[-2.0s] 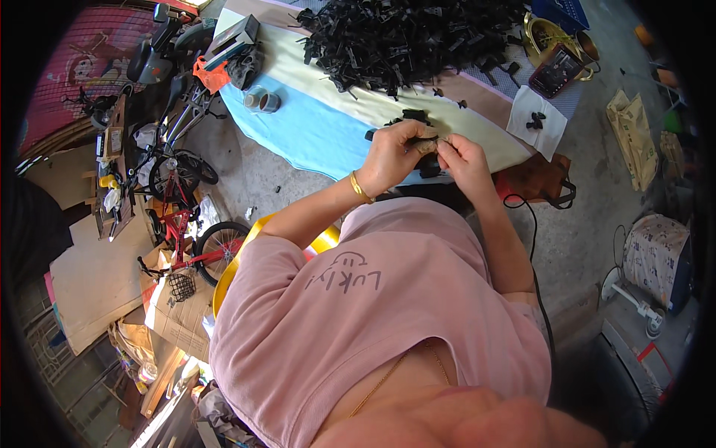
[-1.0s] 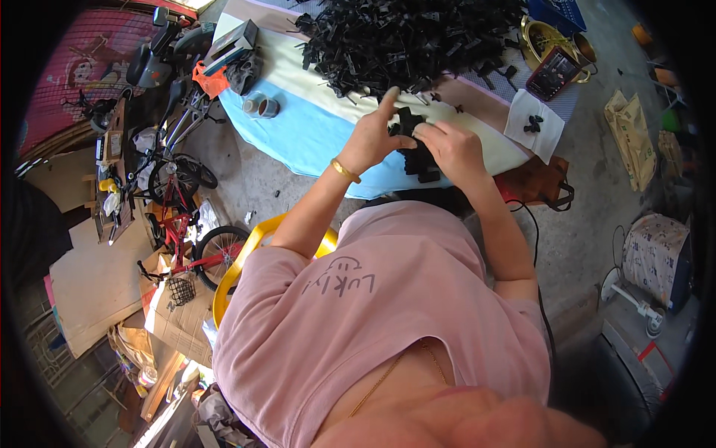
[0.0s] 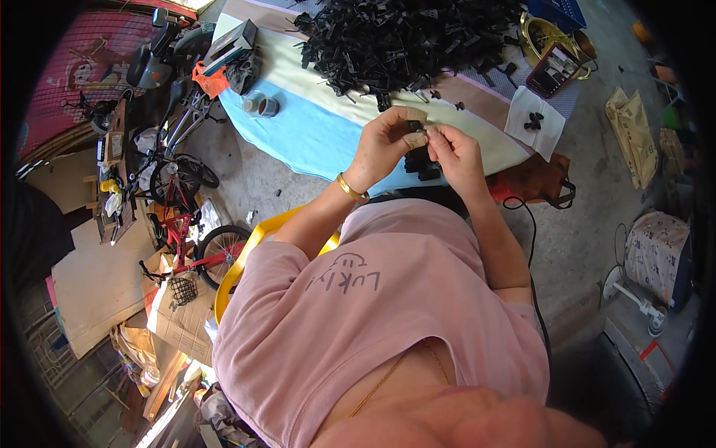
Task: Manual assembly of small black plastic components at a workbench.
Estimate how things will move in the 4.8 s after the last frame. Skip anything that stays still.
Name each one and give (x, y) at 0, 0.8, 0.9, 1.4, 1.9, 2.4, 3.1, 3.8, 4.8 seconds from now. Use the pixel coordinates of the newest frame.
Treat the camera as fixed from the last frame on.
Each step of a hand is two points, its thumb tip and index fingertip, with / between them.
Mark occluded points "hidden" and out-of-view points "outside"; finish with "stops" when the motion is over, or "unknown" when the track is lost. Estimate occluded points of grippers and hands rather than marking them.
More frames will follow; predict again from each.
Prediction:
small black plastic part: (416, 128) (445, 166) (442, 168) (435, 145) (432, 138) hidden hidden hidden hidden
small black plastic part: hidden hidden hidden hidden hidden (499, 77) (434, 120) (423, 126) (438, 170)
small metal trimming blade: (430, 131) (459, 150) (459, 152) (447, 137) (440, 140) (476, 81) (442, 141) (434, 127) (459, 153)
left hand: (424, 140)/(421, 119) (425, 192)/(442, 132) (424, 188)/(439, 135) (432, 159)/(429, 147) (434, 148)/(432, 133) (419, 144)/(417, 124) (426, 121)/(437, 107) (433, 139)/(427, 121) (427, 189)/(441, 152)
right hand: (430, 132)/(426, 140) (448, 159)/(446, 151) (448, 163)/(443, 152) (450, 145)/(443, 140) (441, 142)/(440, 151) (478, 83)/(485, 84) (444, 145)/(441, 140) (438, 131)/(432, 140) (450, 162)/(448, 154)

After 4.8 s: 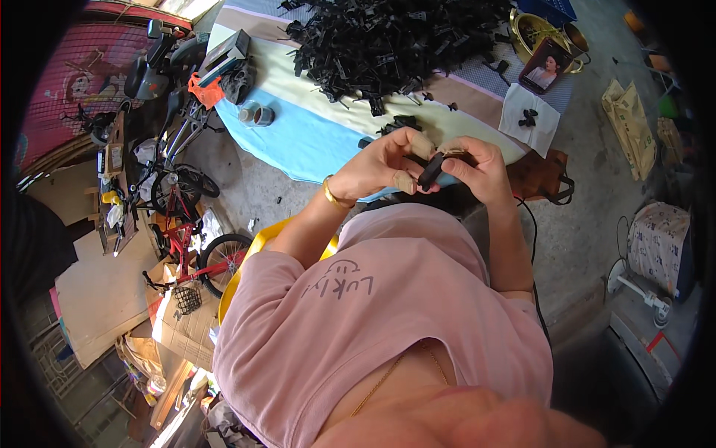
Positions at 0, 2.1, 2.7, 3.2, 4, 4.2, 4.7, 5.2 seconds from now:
small black plastic part: (502, 67) (502, 61) (461, 90) (440, 127) (430, 139) (425, 140) (414, 128) (440, 155)
small metal trimming blade: (451, 153) hidden hidden (435, 153) (439, 135) (436, 140) (445, 149) (450, 151)
left hand: (419, 190)/(433, 154) (425, 159)/(427, 143) (423, 132)/(423, 112) (429, 142)/(433, 113) (434, 148)/(430, 126) (433, 146)/(429, 134) (408, 125)/(414, 116) (436, 167)/(442, 141)
right hand: (442, 163)/(441, 155) (505, 74)/(503, 75) (465, 113)/(466, 110) (436, 158)/(437, 150) (441, 140)/(439, 145) (439, 141)/(436, 150) (440, 155)/(441, 152) (438, 160)/(441, 153)

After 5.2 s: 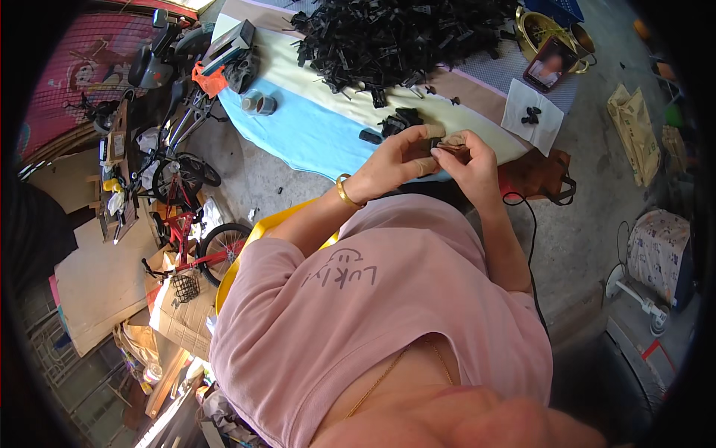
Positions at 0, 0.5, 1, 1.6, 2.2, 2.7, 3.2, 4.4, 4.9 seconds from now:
small black plastic part: (436, 144) (421, 139) (419, 138) hidden hidden hidden hidden hidden hidden
small black plastic part: (379, 97) (379, 97) (379, 97) (378, 100) (429, 134) (427, 143) (425, 145) (437, 164) (442, 187)
small metal trimming blade: (450, 144) (436, 141) (432, 140) (445, 141) (439, 141) (442, 141) (439, 148) (450, 158) (458, 175)
left hand: (435, 160)/(442, 134) (427, 151)/(425, 133) (418, 149)/(416, 130) (385, 106)/(378, 96) (429, 155)/(434, 127) (436, 162)/(439, 134) (437, 161)/(432, 142) (432, 186)/(447, 143) (434, 194)/(439, 179)
right hand: (437, 153)/(440, 146) (437, 148)/(429, 150) (433, 145)/(432, 149) (441, 147)/(443, 141) (435, 150)/(432, 149) (446, 147)/(440, 145) (440, 153)/(440, 165) (440, 168)/(445, 160) (451, 183)/(448, 174)

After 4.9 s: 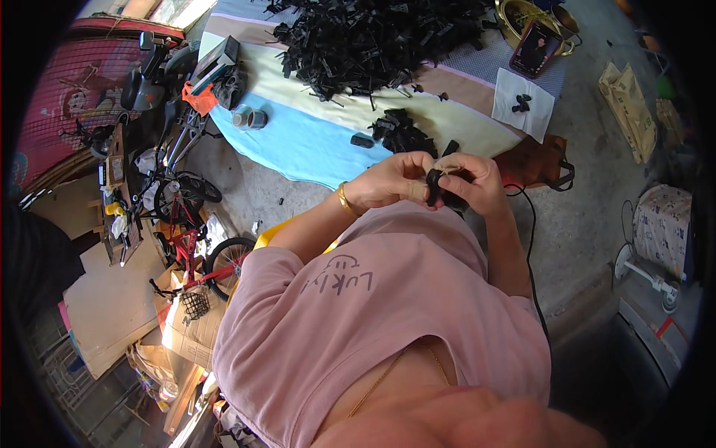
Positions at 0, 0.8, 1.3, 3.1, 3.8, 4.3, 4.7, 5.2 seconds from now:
small black plastic part: (433, 186) (427, 143) (417, 155) hidden hidden hidden hidden hidden
small heap of trimmed black plastic parts: (403, 134) (403, 134) (403, 134) (407, 149) (411, 146) (424, 163) (435, 155) (468, 200)
white woven sack: hidden hidden hidden (426, 207) (426, 207) (426, 207) (426, 207) (459, 197)
small metal trimming blade: (450, 171) (438, 147) hidden hidden hidden hidden hidden hidden
left hand: (427, 193)/(431, 177) (429, 157)/(429, 139) (422, 167)/(423, 144) (386, 147)/(360, 130) (412, 140)/(395, 117) (439, 171)/(432, 147) (436, 141)/(432, 122) (450, 199)/(459, 189)
right hand: (443, 180)/(440, 171) (441, 150)/(440, 157) (454, 156)/(455, 156) (439, 137)/(445, 136) (428, 123)/(428, 115) (439, 157)/(438, 149) (454, 185)/(452, 177) (479, 206)/(481, 202)

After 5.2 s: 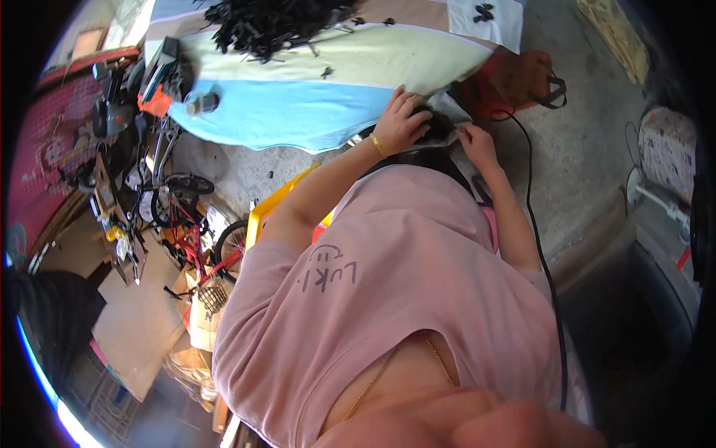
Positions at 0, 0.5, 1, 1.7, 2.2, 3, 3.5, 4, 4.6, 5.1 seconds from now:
white woven sack: (436, 125) (423, 126) (410, 143) (423, 183) hidden hidden hidden (415, 128) (444, 168) (406, 123)
pink plastic stool: hidden (482, 233) (472, 211) (472, 211) hidden hidden hidden hidden hidden hidden
left hand: (424, 129)/(430, 115) (396, 168)/(401, 143) (395, 185)/(395, 185) (395, 213)/(392, 218) (394, 203)/(390, 207) (385, 133)/(380, 129) (404, 157)/(400, 151) (403, 177)/(398, 166) unknown
right hand: (461, 132)/(463, 128) (469, 224)/(472, 228) (441, 194)/(454, 195) (426, 184)/(426, 185) (411, 189)/(410, 179) (395, 104)/(394, 93) (392, 117)/(391, 108) (417, 158)/(421, 156) (413, 162)/(407, 141) (413, 151)/(415, 140)

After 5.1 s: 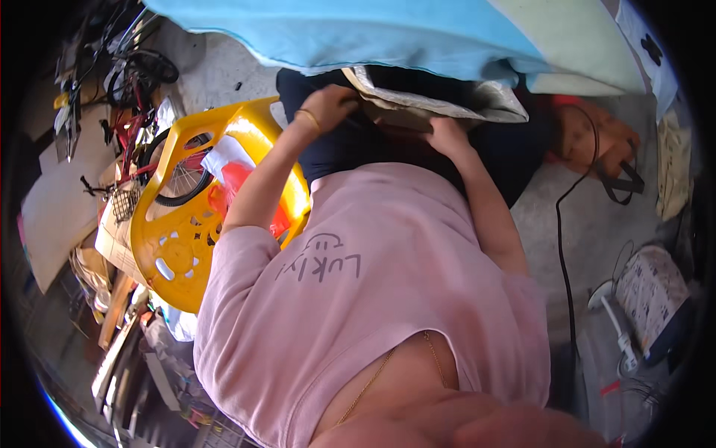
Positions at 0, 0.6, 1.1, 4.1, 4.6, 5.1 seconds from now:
white woven sack: (431, 99) (417, 95) (427, 98) (416, 100) (421, 99) (428, 101)
left hand: (359, 106)/(358, 98) (371, 102)/(371, 81) (406, 146)/(412, 138) (406, 120)/(415, 113) (425, 133)/(426, 122) (432, 145)/(435, 142)
right hand: (419, 138)/(429, 126) (435, 130)/(443, 119) (489, 83)/(506, 76) (473, 102)/(485, 102) (472, 114)/(487, 111) (500, 119)/(504, 111)

